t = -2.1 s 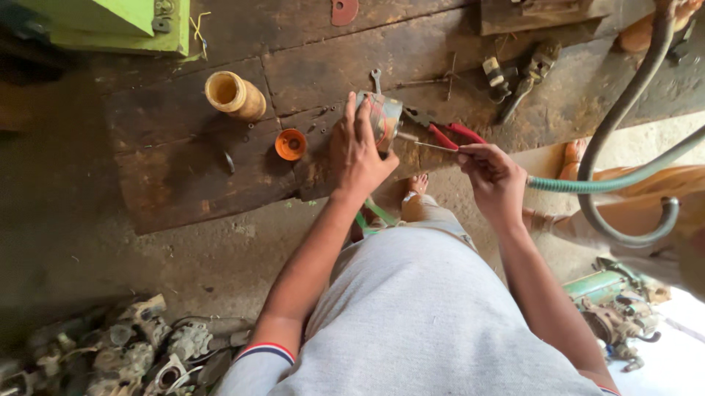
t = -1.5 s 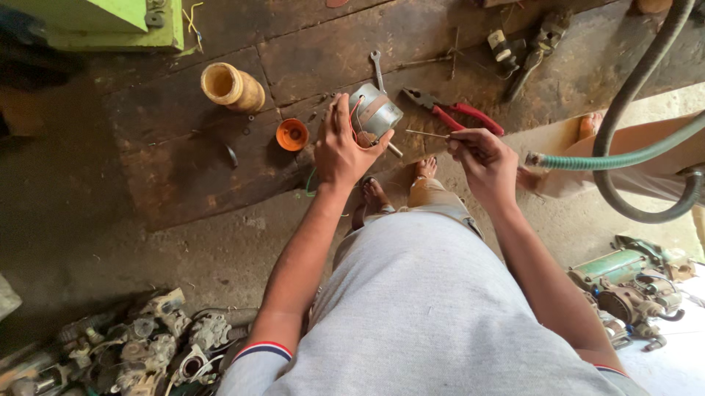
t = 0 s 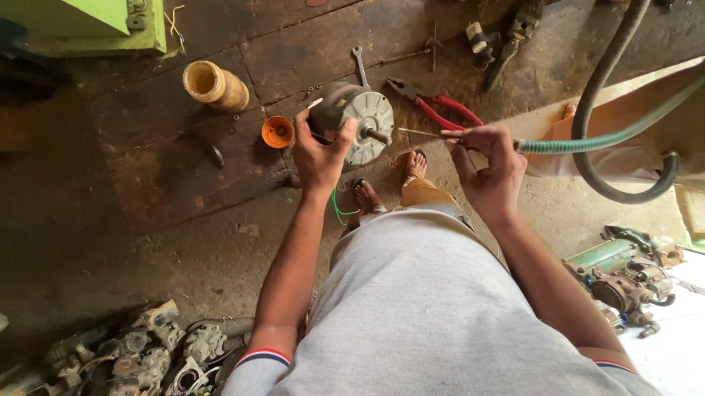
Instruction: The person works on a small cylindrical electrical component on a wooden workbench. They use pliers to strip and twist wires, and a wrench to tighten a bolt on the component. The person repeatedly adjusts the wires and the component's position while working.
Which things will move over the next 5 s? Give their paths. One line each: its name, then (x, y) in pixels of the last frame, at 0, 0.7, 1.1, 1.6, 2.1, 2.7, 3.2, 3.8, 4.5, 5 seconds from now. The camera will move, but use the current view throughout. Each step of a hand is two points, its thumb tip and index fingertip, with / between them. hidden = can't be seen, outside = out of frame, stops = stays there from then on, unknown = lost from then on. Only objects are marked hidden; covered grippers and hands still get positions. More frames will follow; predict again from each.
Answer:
small grey cylindrical motor with wires: (354, 123) (358, 131) (366, 133) (377, 134) (367, 135) (362, 133) (391, 108) (392, 97) (395, 85) (395, 85)
long thin metal bolt: (422, 133) (425, 138) (422, 144) (418, 144) (414, 142) (404, 140) hidden hidden hidden hidden
long thin metal bolt: (434, 46) (434, 46) (434, 46) (434, 46) (434, 46) (434, 46) (434, 46) (434, 70) (434, 100) (420, 136)
left hand: (354, 124)/(322, 108) (347, 135)/(326, 114) (357, 139)/(333, 117) (372, 141)/(342, 113) (352, 139)/(334, 119) (357, 135)/(329, 112) (411, 123)/(372, 87) (404, 115)/(362, 81) (419, 113)/(412, 103) (408, 143)/(406, 132)
right hand: (454, 142)/(468, 138) (454, 142)/(463, 146) (438, 160)/(445, 154) (418, 149)/(426, 139) (416, 153)/(418, 144) (408, 139)/(417, 148) (457, 83)/(457, 74) (437, 50)/(437, 43) (460, 92)/(453, 101) (430, 131)/(428, 138)

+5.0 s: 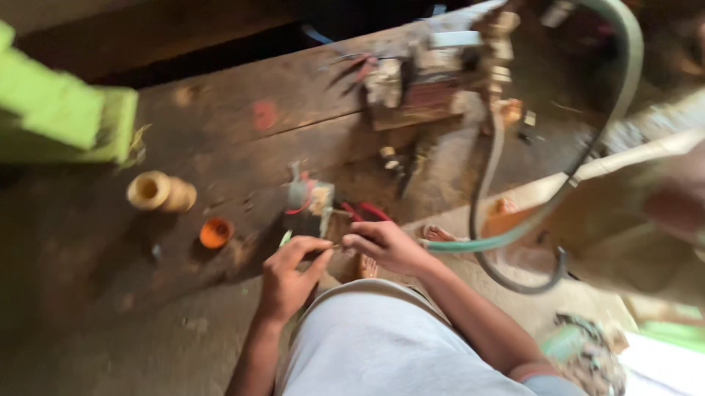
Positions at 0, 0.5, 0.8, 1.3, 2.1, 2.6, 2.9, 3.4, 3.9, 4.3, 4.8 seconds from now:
small grey cylindrical motor with wires: (310, 205) (310, 205) (310, 205) (310, 205) (310, 205) (310, 205) (310, 205) (310, 205) (310, 205) (310, 205) (325, 204)
long thin metal bolt: (336, 246) (327, 254) (319, 255) (314, 253) (314, 254) (322, 258) (323, 259) (358, 218) stops
left hand: (327, 252)/(324, 244) (319, 261)/(315, 249) (312, 260)/(308, 250) (302, 256)/(296, 247) (300, 260)/(294, 252) (306, 264)/(301, 256) (308, 264)/(302, 257) (276, 228)/(272, 224) (269, 233)/(271, 227) (290, 227)/(284, 212) (325, 221)/(306, 204)
right hand: (347, 241)/(348, 246) (336, 254)/(339, 247) (331, 251)/(333, 252) (327, 249)/(324, 256) (326, 256)/(325, 251) (334, 257)/(335, 262) (334, 257)/(335, 258) (378, 233)/(370, 222) (380, 217)/(378, 212) (380, 221)/(377, 217) (368, 218)/(361, 226)

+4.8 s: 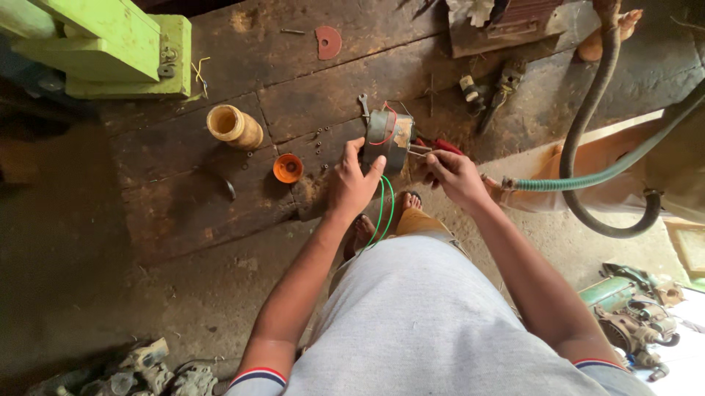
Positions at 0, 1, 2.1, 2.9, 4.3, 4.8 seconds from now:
small grey cylindrical motor with wires: (388, 139) (385, 137) (386, 139) (368, 153) stops
long thin metal bolt: (418, 154) (406, 166) hidden hidden hidden hidden
long thin metal bolt: hidden hidden hidden (423, 108) (426, 219) (421, 213)
left hand: (381, 159)/(361, 141) (393, 167)/(357, 134) (377, 165)/(353, 134) (386, 177)/(380, 160) (418, 227)/(413, 217) (412, 226)/(408, 214)
right hand: (428, 157)/(419, 166) (409, 169)/(412, 174) (439, 99)/(438, 96) (419, 124)/(436, 90) (440, 212)/(434, 212) (436, 211)/(431, 215)

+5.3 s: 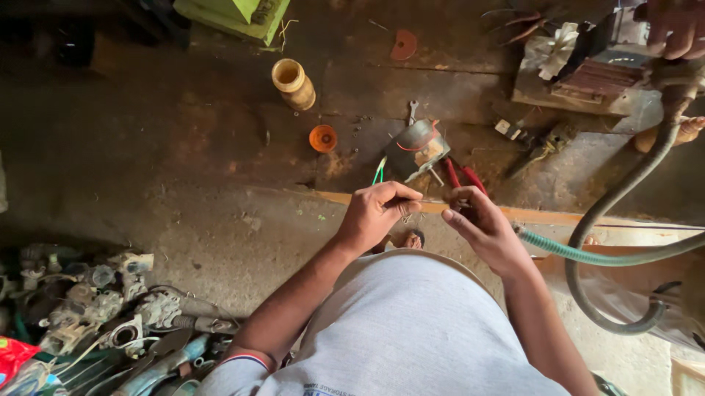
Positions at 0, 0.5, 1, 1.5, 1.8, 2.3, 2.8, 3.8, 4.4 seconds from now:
small grey cylindrical motor with wires: (419, 150) (419, 150) (419, 150) (419, 150) (436, 148) (411, 158) (409, 159) (415, 161) (416, 163)
long thin metal bolt: (432, 200) (404, 183) (475, 162) (479, 178) (478, 176) (452, 173) (453, 174) (441, 179) (444, 172)
left hand: (416, 204)/(416, 195) (387, 183)/(387, 174) (363, 141)/(361, 137) (413, 140)/(401, 110) (450, 169)/(427, 117) (413, 189)/(388, 138) (413, 190)/(388, 141) (413, 190)/(397, 143) (412, 194)/(398, 145)
right hand: (450, 211)/(446, 208) (423, 194)/(420, 187) (501, 188)/(501, 177) (505, 193)/(514, 188) (501, 194)/(508, 191) (471, 185)/(477, 186) (472, 183)/(478, 189) (451, 189)/(446, 185) (444, 176)/(447, 177)

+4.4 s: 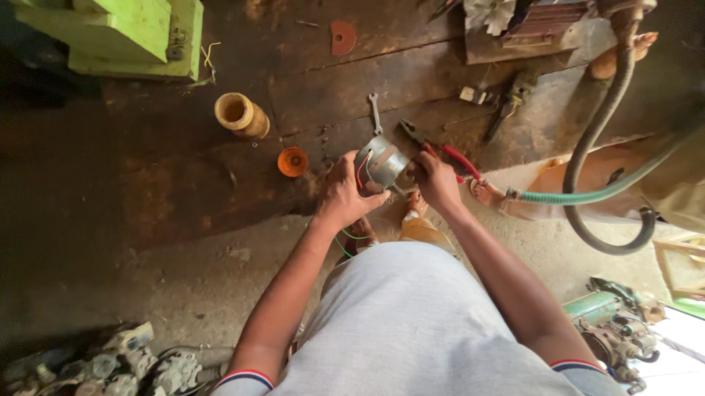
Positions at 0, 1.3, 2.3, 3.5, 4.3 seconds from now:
small grey cylindrical motor with wires: (381, 164) (384, 167) (379, 151) (397, 150) (397, 150)
left hand: (387, 195)/(358, 150) (379, 182)/(373, 137) (403, 165)/(356, 137) (325, 144)/(316, 141) (395, 171)/(389, 155)
right hand: (413, 165)/(416, 163) (417, 175)/(430, 130) (429, 173)/(426, 153) (446, 185)/(445, 173) (446, 156)/(445, 152)

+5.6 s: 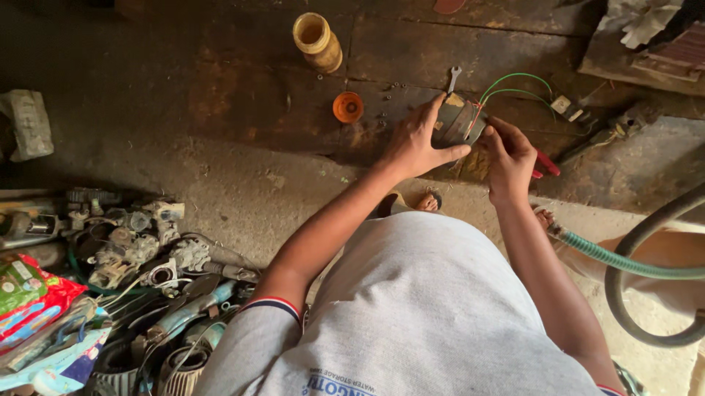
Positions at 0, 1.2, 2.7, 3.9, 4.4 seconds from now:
left hand: (465, 149)/(441, 92) (478, 120)/(456, 82) (464, 140)/(440, 82) (470, 144)/(451, 83) (467, 146)/(452, 84)
right hand: (488, 130)/(490, 119) (512, 126)/(518, 114) (488, 136)/(494, 117) (482, 122)/(509, 96) (473, 129)/(513, 97)

